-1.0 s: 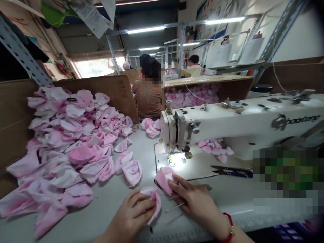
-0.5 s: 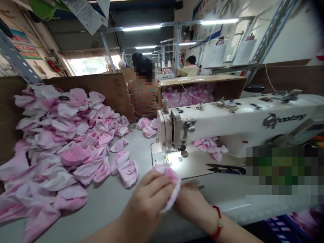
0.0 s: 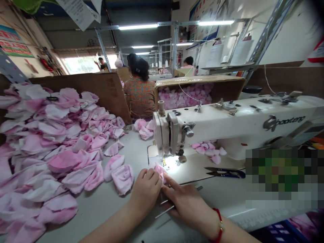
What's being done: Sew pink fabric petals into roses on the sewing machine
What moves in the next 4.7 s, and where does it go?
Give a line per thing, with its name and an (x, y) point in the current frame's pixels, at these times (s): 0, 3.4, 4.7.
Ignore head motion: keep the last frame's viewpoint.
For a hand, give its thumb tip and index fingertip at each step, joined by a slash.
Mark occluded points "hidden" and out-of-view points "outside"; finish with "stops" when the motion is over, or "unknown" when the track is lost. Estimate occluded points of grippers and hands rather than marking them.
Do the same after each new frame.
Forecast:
pale pink fabric piece: (159, 172) (150, 170) (159, 167)
metal tweezers: (170, 207) (184, 233) (173, 209)
left hand: (160, 183)/(161, 182) (185, 242)/outside (162, 176)/(164, 174)
right hand: (169, 206)/(162, 190) (189, 225)/(184, 208) (173, 192)/(167, 186)

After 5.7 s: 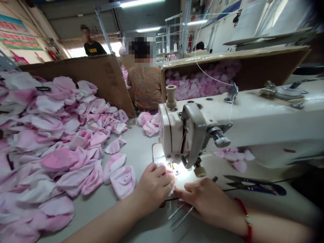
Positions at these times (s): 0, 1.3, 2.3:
pale pink fabric piece: (168, 173) (167, 167) (163, 162)
left hand: (175, 184)/(177, 182) (170, 176)/(173, 175) (166, 180)/(175, 173)
right hand: (182, 203)/(178, 196) (193, 166)/(198, 172) (199, 155)/(204, 158)

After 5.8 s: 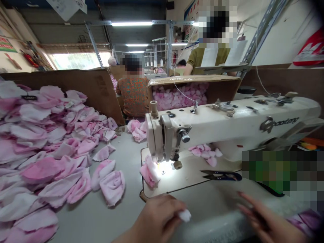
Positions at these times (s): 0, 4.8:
small pale fabric petal: (185, 215) (178, 197)
left hand: (181, 216)/(188, 210) (177, 200)/(183, 197)
right hand: (252, 215)/(241, 197) (288, 200)/(276, 183)

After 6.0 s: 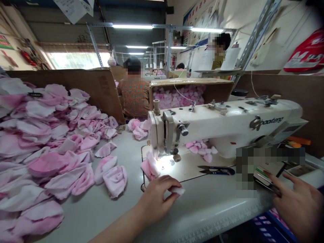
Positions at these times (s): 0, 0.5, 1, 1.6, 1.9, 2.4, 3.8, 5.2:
pale pink fabric piece: (150, 167) (150, 167) (150, 167) (150, 167) (150, 167) (150, 167) (156, 166) (157, 171)
small pale fabric petal: (178, 191) (178, 192) (175, 187) (168, 184) (168, 180) (167, 178) hidden hidden
left hand: (174, 194)/(182, 190) (175, 195)/(183, 191) (176, 193)/(177, 184) (170, 188)/(168, 180) (171, 179)/(167, 178) (169, 181)/(165, 177) (155, 165)/(157, 167) (158, 164)/(160, 169)

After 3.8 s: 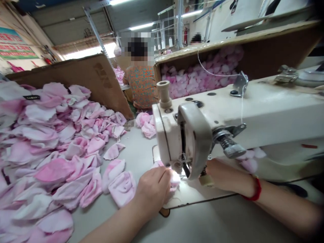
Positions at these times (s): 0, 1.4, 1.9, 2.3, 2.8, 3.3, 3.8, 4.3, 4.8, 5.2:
pale pink fabric piece: (171, 180) (173, 187) (171, 184) (169, 177) (170, 179) (171, 178) (162, 166) (168, 178) (171, 183) (175, 184)
metal tweezers: hidden hidden hidden hidden hidden hidden hidden (181, 212) (179, 224) (180, 224)
left hand: (169, 178)/(172, 178) (174, 179)/(176, 182) (175, 180)/(179, 181) (172, 183)/(178, 177) (171, 181)/(176, 177) (176, 180)/(177, 183) (170, 179)/(174, 178) (169, 180)/(169, 183) (173, 178)/(173, 180) (175, 182)/(175, 182)
right hand: (199, 175)/(205, 180) (198, 172)/(208, 179) (199, 169)/(202, 179) (195, 169)/(201, 179) (199, 170)/(202, 178) (198, 169)/(205, 180) (199, 166)/(205, 177) (187, 195)/(173, 186) (185, 195)/(183, 200) (183, 197)/(183, 202)

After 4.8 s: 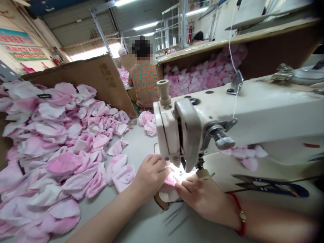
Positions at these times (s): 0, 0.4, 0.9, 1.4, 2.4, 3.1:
pale pink fabric piece: (171, 178) (175, 179) (171, 179) (174, 182) (176, 181) (166, 168)
metal tweezers: (177, 216) (178, 217) (180, 196) (180, 197) hidden hidden
left hand: (173, 174)/(173, 175) (174, 177)/(174, 178) (167, 171)/(168, 171) (172, 174)/(175, 176) (170, 172)/(175, 177) (176, 178)/(180, 175)
right hand: (184, 190)/(182, 194) (182, 192)/(182, 196) (189, 181)/(176, 175) (190, 193)/(182, 185) (198, 170)/(206, 178) (197, 172)/(205, 178)

